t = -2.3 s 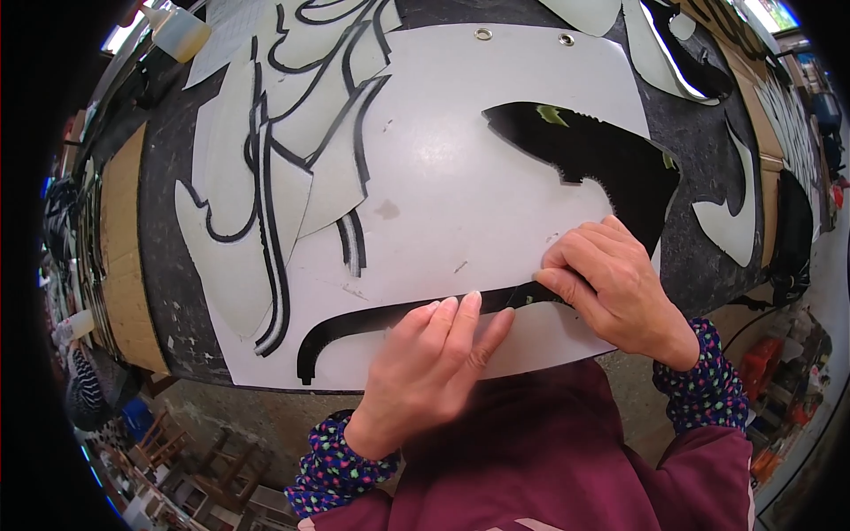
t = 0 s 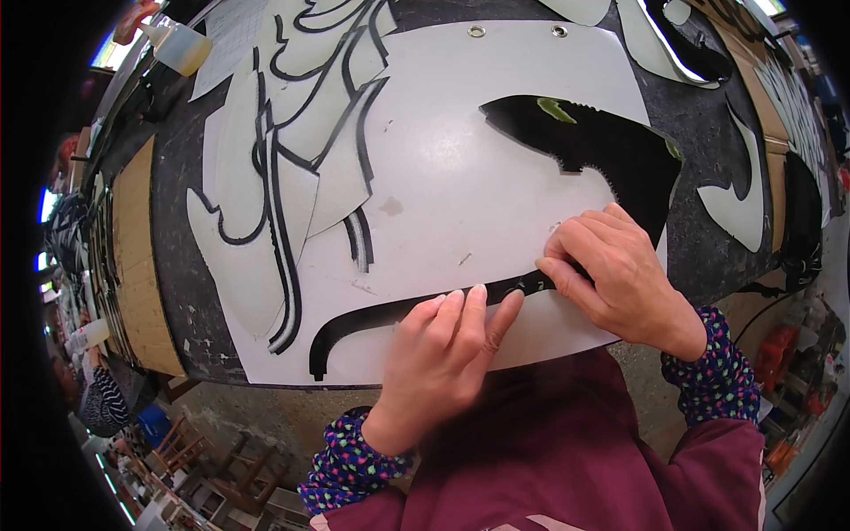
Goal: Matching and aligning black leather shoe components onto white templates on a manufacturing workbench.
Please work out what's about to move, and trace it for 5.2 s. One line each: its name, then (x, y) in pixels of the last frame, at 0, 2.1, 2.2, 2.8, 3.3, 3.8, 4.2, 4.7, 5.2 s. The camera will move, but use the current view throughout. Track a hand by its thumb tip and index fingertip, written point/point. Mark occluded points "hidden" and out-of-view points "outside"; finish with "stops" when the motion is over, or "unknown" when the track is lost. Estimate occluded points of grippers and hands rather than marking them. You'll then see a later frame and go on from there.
glossy black leather shoe upper with long curved strip: (644, 192) (629, 219) (629, 215) (633, 198) (616, 183) (622, 187) (647, 214) stops
left hand: (473, 323)/(512, 295) (470, 330)/(484, 310) (471, 331)/(484, 310) (460, 327)/(475, 316) (504, 295)/(509, 268) (478, 297)/(494, 278) (461, 313)/(478, 292) (475, 317)/(482, 289) (478, 314)/(485, 294)
right hand: (548, 260)/(566, 261) (502, 182)/(470, 121) (502, 186)/(473, 121) (606, 164)/(626, 111) (599, 180)/(620, 139) (600, 181)/(620, 140) (550, 285)/(543, 269) (534, 295)/(518, 287) (526, 285)/(528, 285)

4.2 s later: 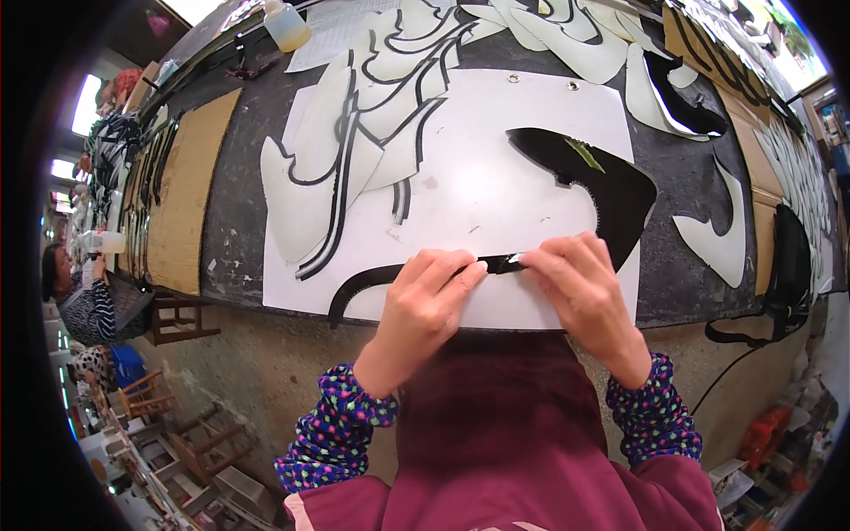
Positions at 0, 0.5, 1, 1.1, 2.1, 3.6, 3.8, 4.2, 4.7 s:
left hand: (464, 283)/(481, 263) (475, 287)/(485, 261) (478, 287)/(486, 266) (478, 288)/(487, 268) (478, 293)/(485, 273) (504, 325)/(505, 275) (503, 327)/(504, 276) (499, 321)/(509, 279) (499, 316)/(505, 274)
right hand: (539, 269)/(534, 250) (526, 281)/(513, 265) (521, 274)/(522, 268) (521, 272)/(522, 267) (521, 310)/(513, 276) (541, 301)/(519, 254) (547, 300)/(518, 259) (546, 284)/(538, 257) (531, 281)/(521, 254)

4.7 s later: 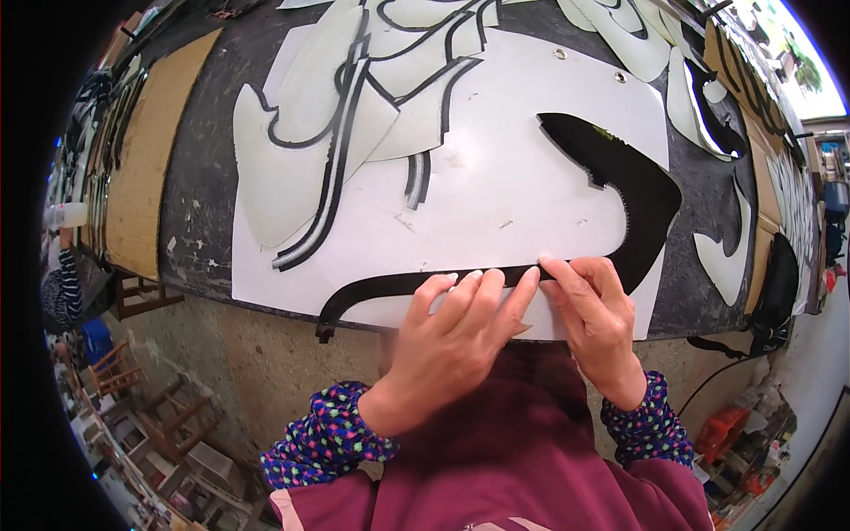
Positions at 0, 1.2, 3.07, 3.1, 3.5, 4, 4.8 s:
left hand: (513, 319)/(527, 276) (510, 324)/(506, 268) (331, 248)/(337, 221) (332, 254)/(336, 228) (342, 245)/(350, 213) (184, 174)/(186, 160) (97, 261)/(99, 265)
right hand: (549, 283)/(547, 255) (514, 317)/(541, 257) unknown

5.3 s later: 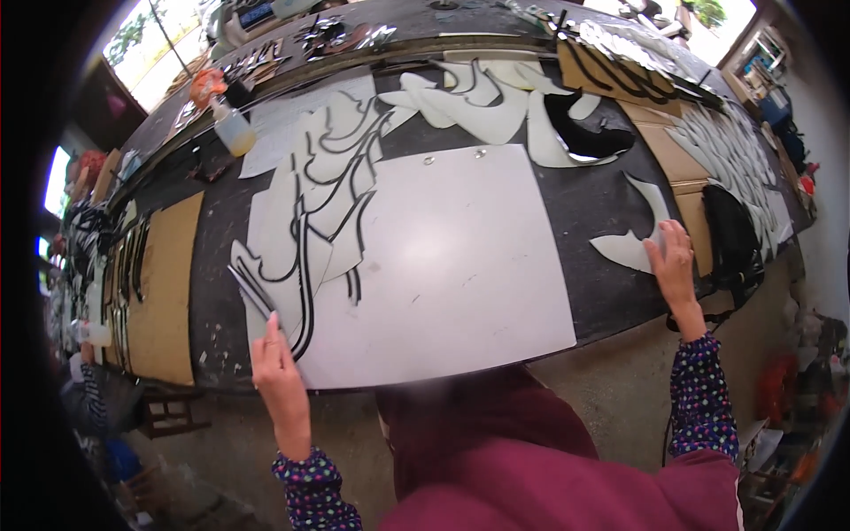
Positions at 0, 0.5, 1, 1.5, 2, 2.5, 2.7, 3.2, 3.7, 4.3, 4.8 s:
curved black leather panel with white backing: (637, 250) (655, 250) (715, 222) (604, 264) (592, 264) (566, 260) (550, 256) (535, 255) stops
narrow curved black leather strip: (256, 288) (289, 302) (297, 262) (285, 271) (301, 299) (405, 337) (406, 340) (400, 339) stops
curved black strip with white-striped backing: (247, 292) (272, 287) (273, 288) (270, 296) (271, 296) (294, 329) stops
left hand: (279, 340)/(270, 313) (327, 335)/(304, 323) (325, 287)/(308, 285) (309, 303)/(287, 279) (299, 307)/(293, 269) (452, 346)/(466, 327) (450, 350)/(468, 327) stops
right hand: (649, 241)/(662, 222) (657, 214)/(670, 191) (707, 200)/(706, 189) (563, 283)/(567, 253) (543, 291)/(543, 277) (528, 312)/(530, 302) (532, 307)/(533, 309) (519, 330)/(526, 327) (514, 319)/(532, 324) (512, 318)/(532, 323) (523, 327)/(531, 325)

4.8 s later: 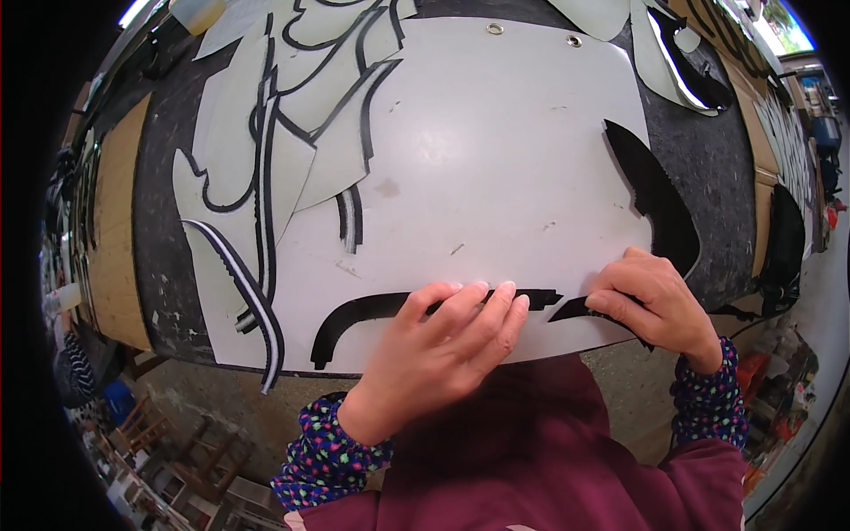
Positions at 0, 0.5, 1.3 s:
right hand: (589, 304)/(597, 301) (580, 313)/(598, 289) (573, 284)/(579, 293)

